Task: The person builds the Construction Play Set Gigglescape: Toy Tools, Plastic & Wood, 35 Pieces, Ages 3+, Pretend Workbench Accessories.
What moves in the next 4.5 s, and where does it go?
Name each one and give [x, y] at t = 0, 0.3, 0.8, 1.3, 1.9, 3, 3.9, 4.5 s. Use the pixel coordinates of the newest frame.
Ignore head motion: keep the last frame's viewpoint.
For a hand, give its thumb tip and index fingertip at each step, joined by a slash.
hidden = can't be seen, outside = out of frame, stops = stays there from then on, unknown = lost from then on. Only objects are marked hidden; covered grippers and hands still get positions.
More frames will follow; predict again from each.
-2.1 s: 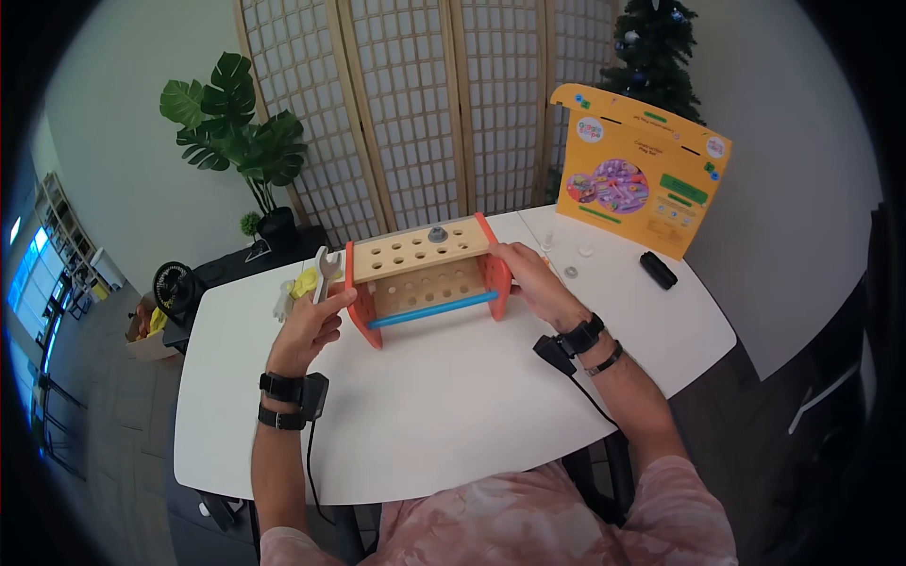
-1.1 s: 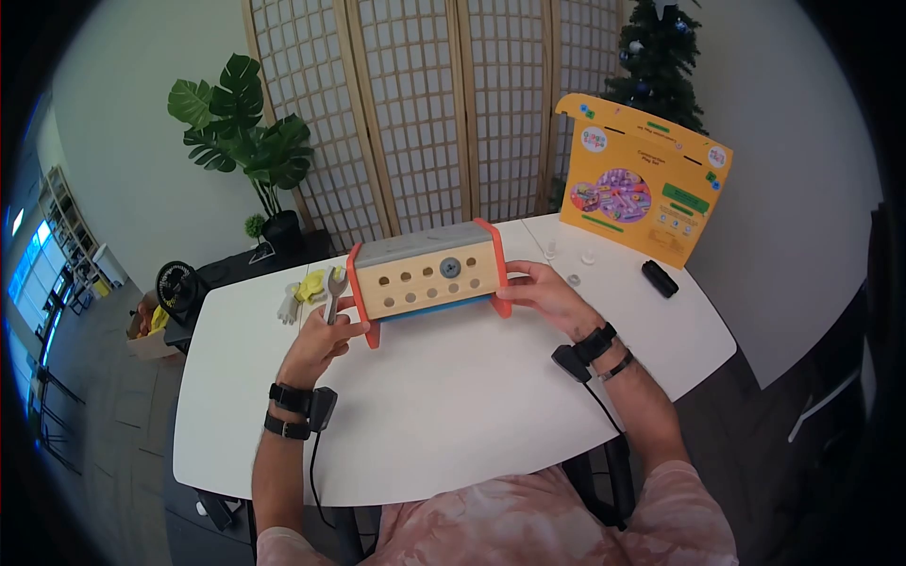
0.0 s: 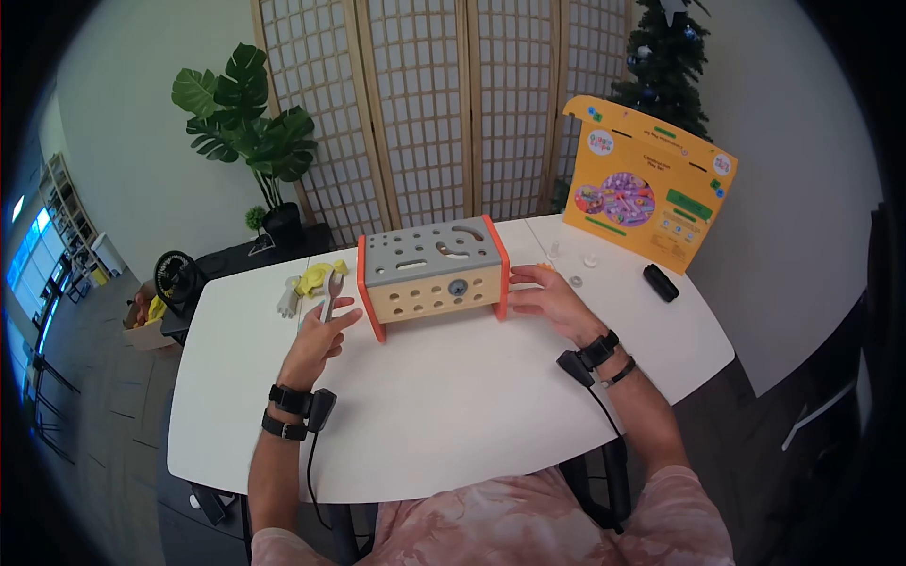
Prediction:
grey toy wrench: [331, 296] [340, 310] [449, 352] [569, 306] hidden hidden [609, 313] [609, 313]
orange gear: [546, 267] [546, 267] [546, 267] [546, 267] [546, 267] [539, 279] [453, 358] [420, 325]
white toy bolt: [555, 249] [555, 249] [555, 249] [555, 249] [555, 249] hidden [478, 336] [482, 342]
left hand: [356, 307]/[353, 307] [330, 305]/[343, 327] [444, 373]/[469, 362] [385, 349]/[379, 306] [352, 328]/[351, 310] [373, 342]/[372, 335] [439, 348]/[448, 341] [407, 323]/[408, 312]
right hand: [512, 287]/[509, 273] [510, 322]/[503, 314] [450, 391]/[441, 367] [579, 319]/[582, 306] [572, 278]/[574, 267] [540, 288]/[551, 272] [473, 353]/[466, 335] [477, 355]/[465, 347]

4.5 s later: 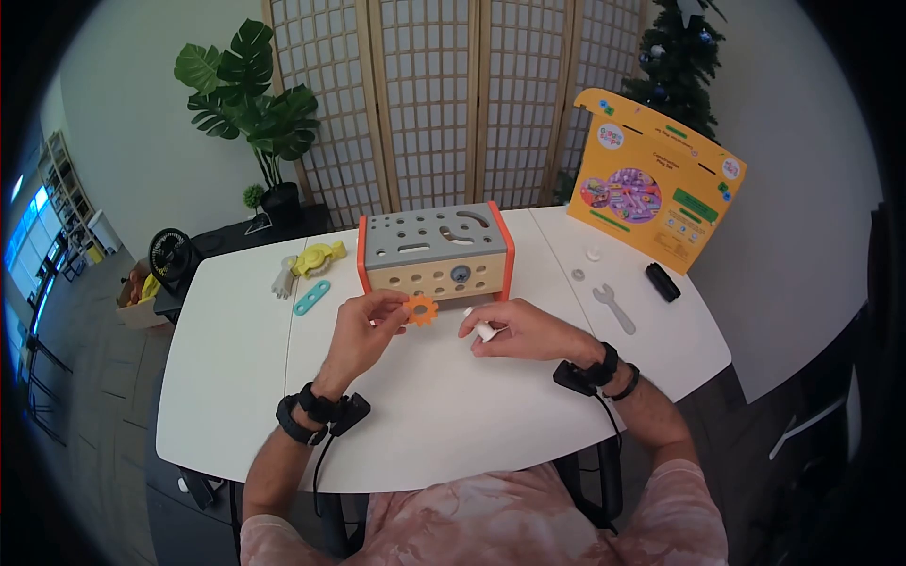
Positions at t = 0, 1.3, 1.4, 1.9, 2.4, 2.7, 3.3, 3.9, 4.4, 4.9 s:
orange gear: [420, 310] [416, 280] stops
white toy bolt: [484, 331] [423, 297] [421, 293] stops
left hand: [406, 308]/[408, 297] [386, 257]/[386, 234] [388, 258]/[391, 235] [388, 260]/[392, 236] [391, 261]/[393, 237] stops
right hand: [477, 344]/[466, 335] [410, 302]/[408, 302] [409, 297]/[407, 297] [408, 299]/[421, 247] [406, 294]/[420, 250] [406, 292]/[420, 249] [448, 309]/[476, 309] [467, 310]/[491, 316] [469, 310]/[492, 316] [458, 280]/[477, 277]

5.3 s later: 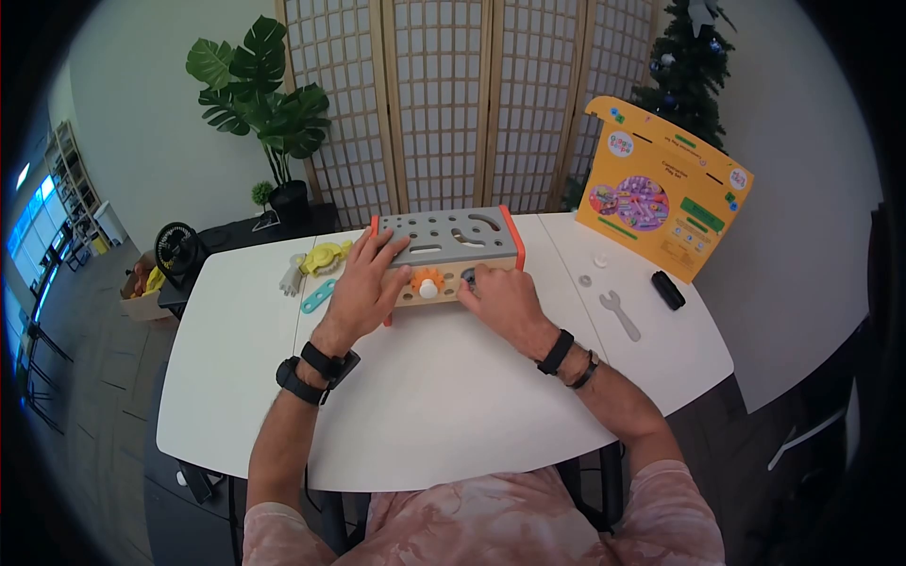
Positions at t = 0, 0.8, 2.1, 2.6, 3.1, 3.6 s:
white toy bolt: [600, 260] [600, 260] [545, 210] [495, 230] stops
right hand: [464, 278]/[485, 286] [471, 282]/[490, 284] [548, 204]/[539, 197] [503, 225]/[497, 217] [503, 231]/[501, 223] [496, 232]/[503, 227]

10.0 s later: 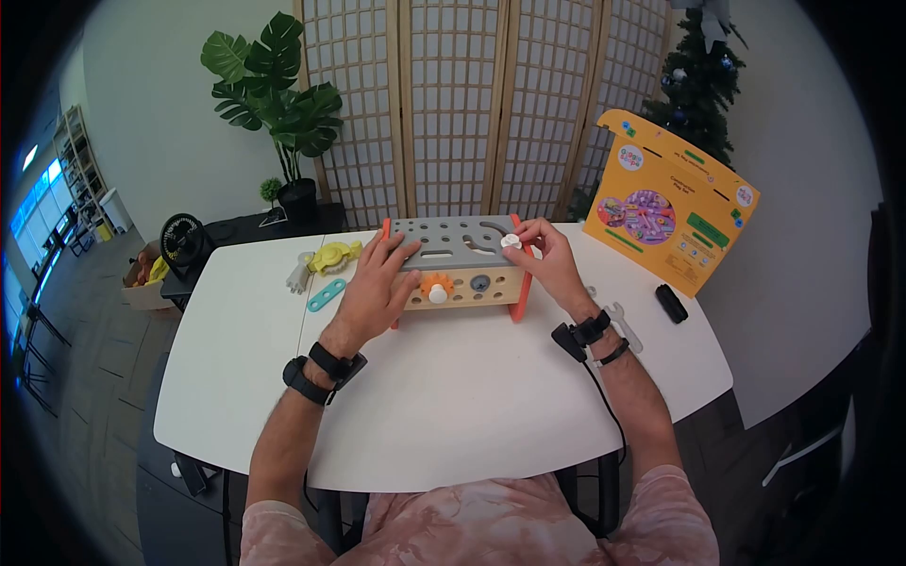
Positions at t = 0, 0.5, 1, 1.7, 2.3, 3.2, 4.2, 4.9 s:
white toy bolt: [511, 243] [511, 243] [525, 228] stops
yellow and grey toy saw: [327, 259] [327, 259] [327, 259] [329, 257] [396, 191] [401, 202] [416, 203] [416, 203]
teal three-hole strip: [327, 294] [327, 294] [327, 294] [327, 294] [327, 294] [327, 294] [327, 292] [398, 263]
left hand: [415, 271]/[414, 242] [416, 271]/[415, 242] [408, 268]/[404, 230] [310, 273]/[293, 276] [398, 211]/[402, 196] [407, 224]/[404, 212] [333, 300]/[316, 284] [395, 276]/[396, 254]
right hand: [506, 248]/[521, 241] [506, 249]/[519, 238] [495, 271]/[513, 216] [497, 275]/[512, 222] [498, 275]/[511, 224] unknown

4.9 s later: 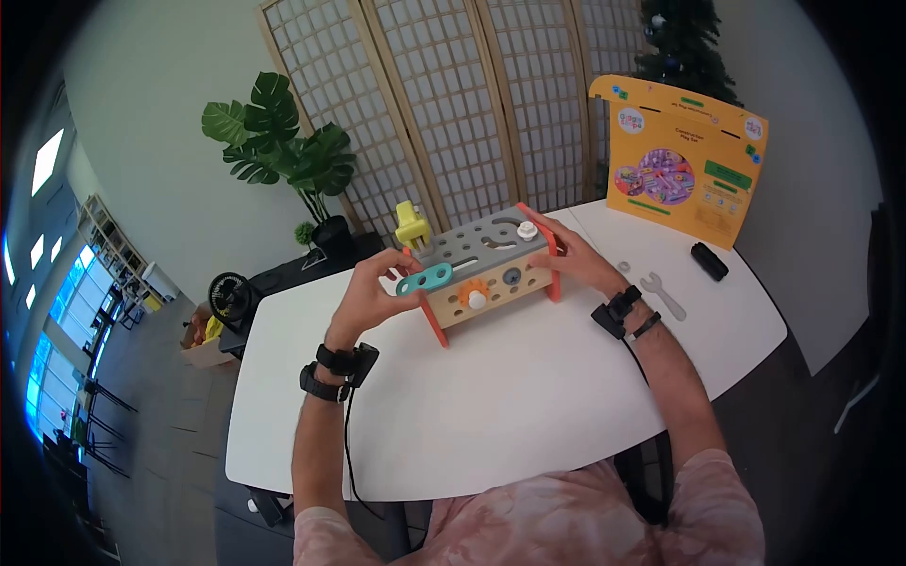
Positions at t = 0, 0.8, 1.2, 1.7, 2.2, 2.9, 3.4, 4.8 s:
teal three-hole strip: [425, 279] [444, 271] [445, 269] stops
left hand: [420, 292]/[418, 271] [440, 283]/[437, 263] [444, 283]/[437, 265] [443, 282]/[439, 262] [441, 283]/[439, 263] [445, 283]/[439, 261] [448, 281]/[439, 259] [402, 317]/[392, 285]
right hand: [531, 260]/[528, 208] [539, 231]/[530, 207] [537, 229]/[528, 206] [537, 228]/[527, 205] [537, 228]/[527, 204] [533, 223]/[523, 203] [530, 218]/[517, 203] [627, 254]/[617, 249]

